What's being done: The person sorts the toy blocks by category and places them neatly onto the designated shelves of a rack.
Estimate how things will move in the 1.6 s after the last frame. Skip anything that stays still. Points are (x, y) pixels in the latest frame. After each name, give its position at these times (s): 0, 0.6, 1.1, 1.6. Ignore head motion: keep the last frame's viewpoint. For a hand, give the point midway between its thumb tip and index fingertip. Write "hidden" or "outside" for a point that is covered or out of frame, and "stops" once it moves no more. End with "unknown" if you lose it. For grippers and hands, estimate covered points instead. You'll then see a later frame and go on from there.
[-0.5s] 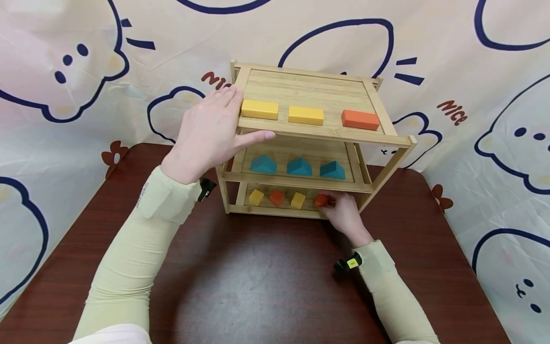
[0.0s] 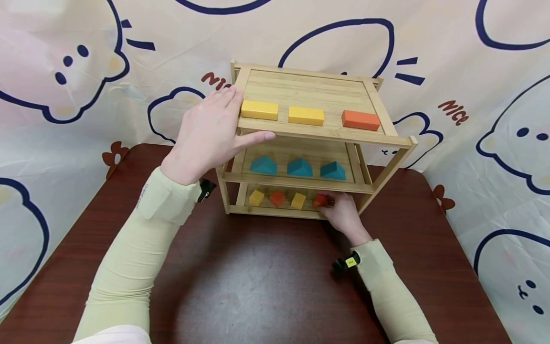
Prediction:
right hand: (313, 200) (317, 202) (328, 211) (354, 201)

